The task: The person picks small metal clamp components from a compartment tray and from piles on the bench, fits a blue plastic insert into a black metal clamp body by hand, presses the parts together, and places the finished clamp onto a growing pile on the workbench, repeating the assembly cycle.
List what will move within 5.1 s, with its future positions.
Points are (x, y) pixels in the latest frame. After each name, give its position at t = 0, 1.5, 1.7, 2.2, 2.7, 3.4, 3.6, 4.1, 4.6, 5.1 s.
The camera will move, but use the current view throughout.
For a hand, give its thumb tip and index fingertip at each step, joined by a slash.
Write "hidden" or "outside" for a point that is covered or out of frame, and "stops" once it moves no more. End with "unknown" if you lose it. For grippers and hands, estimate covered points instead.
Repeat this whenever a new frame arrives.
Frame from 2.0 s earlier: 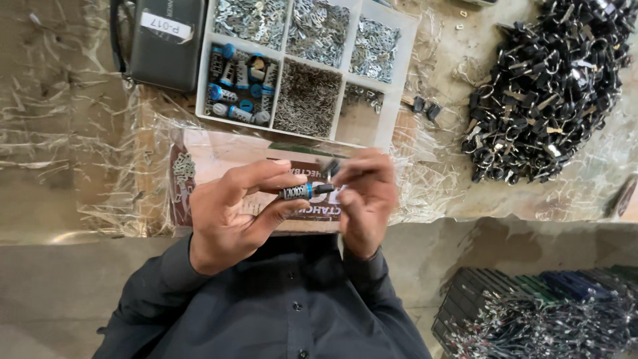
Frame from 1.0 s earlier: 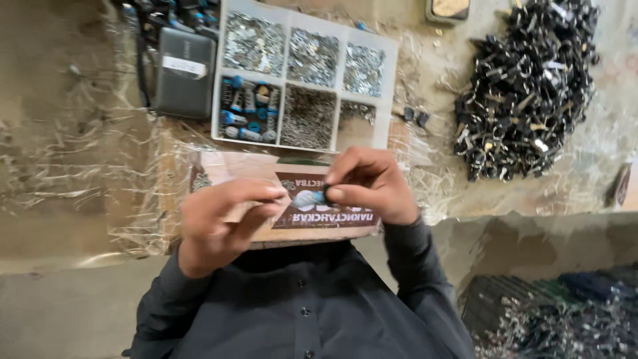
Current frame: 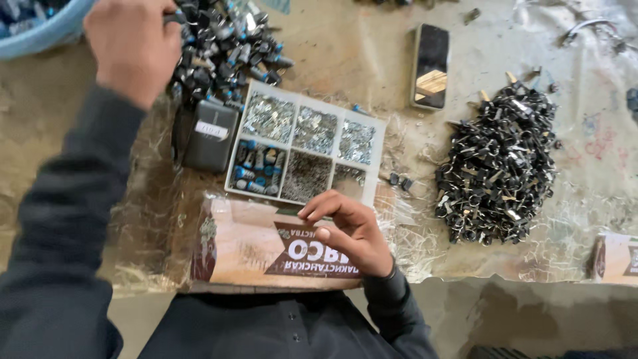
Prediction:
lock cylinder with blue cap: hidden (311, 261) (310, 266) (289, 262) (220, 235) (298, 262) (299, 262) (301, 256) (302, 265) (306, 273)
black-headed keys on a ring: hidden (338, 262) (335, 264) (323, 263) (435, 226) (343, 253) (343, 253) (320, 246) (325, 261) (325, 270)
left hand: (171, 17)/(175, 7) (308, 271)/(311, 254) (297, 272)/(309, 257) (277, 265)/(287, 250) (216, 233)/(217, 223) (298, 269)/(297, 251) (300, 269)/(298, 251) (300, 263)/(297, 248) (302, 276)/(301, 250) (295, 279)/(304, 264)
right hand: (317, 232)/(311, 221) (326, 265)/(331, 251) (322, 268)/(327, 252) (315, 271)/(315, 245) (439, 235)/(440, 219) (342, 269)/(357, 258) (344, 264)/(357, 258) (319, 262)/(335, 251) (310, 278)/(324, 244) (316, 278)/(325, 259)

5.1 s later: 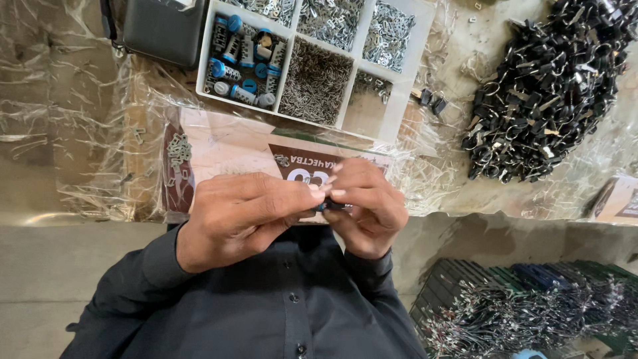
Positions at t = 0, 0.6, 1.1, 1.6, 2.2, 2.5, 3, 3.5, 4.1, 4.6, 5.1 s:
lock cylinder with blue cap: (313, 207) (262, 187) (295, 209) (288, 218) (280, 212) (257, 202) (261, 204) (295, 208) (287, 201) (282, 193) (298, 200)
black-headed keys on a ring: (334, 203) (328, 204) (318, 207) (318, 207) (318, 207) (318, 207) (318, 207) (333, 233) (312, 180) stops
left hand: (297, 213)/(312, 198) (260, 191)/(257, 174) (287, 216)/(293, 198) (286, 222)/(292, 198) (275, 219)/(278, 195) (257, 207)/(247, 185) (264, 214)/(259, 184) (294, 213)/(297, 192) (284, 209)/(289, 185) (281, 202)/(285, 175) (289, 206)/(297, 185)
right hand: (324, 213)/(337, 192) (323, 205)/(328, 198) (317, 224)/(343, 214) (296, 222)/(300, 210) (311, 231)/(323, 227) (290, 211)/(294, 198) (322, 238)/(360, 201) (344, 227)/(342, 227) (327, 184)/(333, 178) (342, 205)/(355, 193) (352, 221)/(364, 216)

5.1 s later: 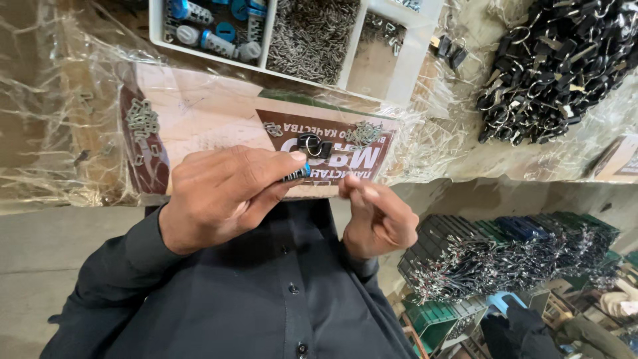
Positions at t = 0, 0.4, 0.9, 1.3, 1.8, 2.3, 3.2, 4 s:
black-headed keys on a ring: (315, 148) (315, 148) (315, 148) (315, 148) (312, 146) (336, 166) (325, 166) (303, 178)
left hand: (285, 181)/(294, 158) (269, 183)/(282, 168) (283, 196)/(292, 172) (277, 196)/(296, 173) (251, 181)/(270, 164) (282, 188)/(283, 170) (299, 189)/(300, 169) (261, 181)/(275, 169)
right hand: (356, 194)/(369, 189) (306, 191)/(326, 194) (301, 189)/(328, 200) (303, 185)/(330, 184) (314, 158)/(324, 139) (355, 175)/(368, 162) (345, 175)/(358, 168) (304, 178)/(304, 164)

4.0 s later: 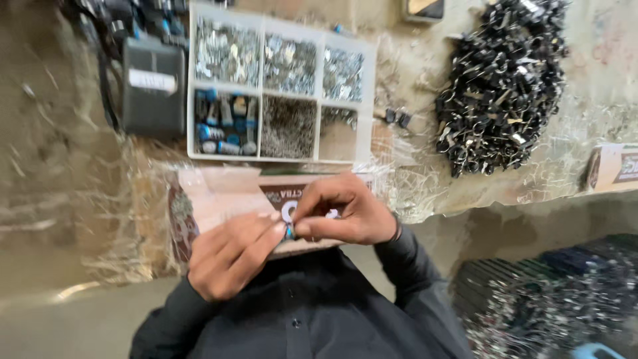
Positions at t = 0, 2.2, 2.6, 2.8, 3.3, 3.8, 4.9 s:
lock cylinder with blue cap: hidden hidden (332, 187) (337, 215) (337, 232) (320, 233) hidden
black-headed keys on a ring: hidden hidden (353, 190) (351, 201) (353, 222) (336, 220) hidden
left hand: (270, 238)/(277, 224) outside (307, 191)/(332, 161) (333, 228)/(332, 208) (330, 245)/(333, 228) (313, 243)/(313, 225) (242, 231)/(244, 220)
right hand: (302, 230)/(301, 220) (365, 235)/(352, 223) (339, 189)/(367, 157) (337, 207)/(339, 190) (342, 230)/(340, 217) (343, 225)/(332, 219) (373, 209)/(370, 197)

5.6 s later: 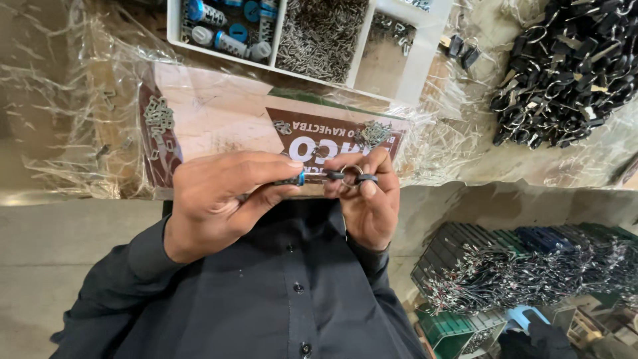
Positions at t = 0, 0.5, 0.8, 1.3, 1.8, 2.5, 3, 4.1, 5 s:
lock cylinder with blue cap: (291, 179) (301, 182) (297, 180) (293, 178) (216, 143) (268, 155) (270, 149) (275, 150) hidden
black-headed keys on a ring: (350, 177) (359, 178) (355, 177) (335, 177) (384, 182) (333, 178) (295, 183) (296, 180) (356, 163)
left hand: (289, 187)/(291, 167) (299, 190)/(299, 168) (295, 187)/(296, 166) (293, 190)/(284, 148) (221, 147)/(215, 125) (261, 166)/(267, 140) (263, 160)/(271, 138) (273, 166)/(272, 139) (292, 199)/(314, 172)
right hand: (368, 183)/(367, 172) (367, 179)/(385, 173) (359, 176)/(381, 179) (334, 180)/(356, 173) (380, 169)/(395, 171) (331, 177)/(351, 168) (289, 183)/(305, 190) (291, 181)/(305, 179) (314, 202)/(326, 189)

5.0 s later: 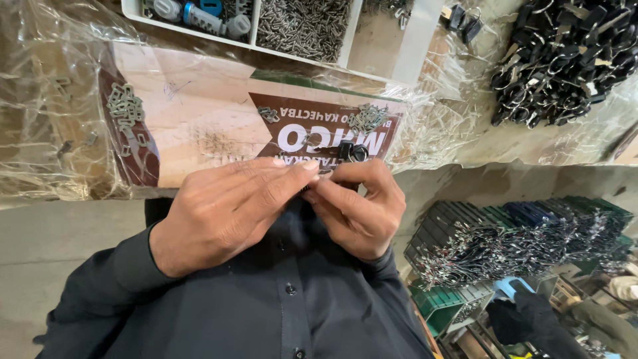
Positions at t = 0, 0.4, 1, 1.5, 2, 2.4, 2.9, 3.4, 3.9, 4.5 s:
lock cylinder with blue cap: hidden hidden hidden hidden hidden hidden (300, 175) (304, 190) (232, 165) (237, 178)
left hand: (283, 191)/(306, 163) (292, 204)/(313, 177) (292, 200)/(318, 164) (297, 203)/(320, 165) (296, 205)/(310, 180) (299, 192)/(305, 173) (280, 184)/(286, 167) (292, 197)/(300, 175) (228, 172)/(219, 155) (240, 185)/(229, 165)
right hand: (307, 193)/(319, 179) (319, 205)/(326, 192) (319, 193)/(323, 180) (325, 193)/(330, 181) (321, 184)/(333, 183) (333, 184)/(347, 183) (337, 217)/(362, 196) (316, 211)/(324, 183) (315, 199)/(333, 195) (301, 186)/(310, 180)

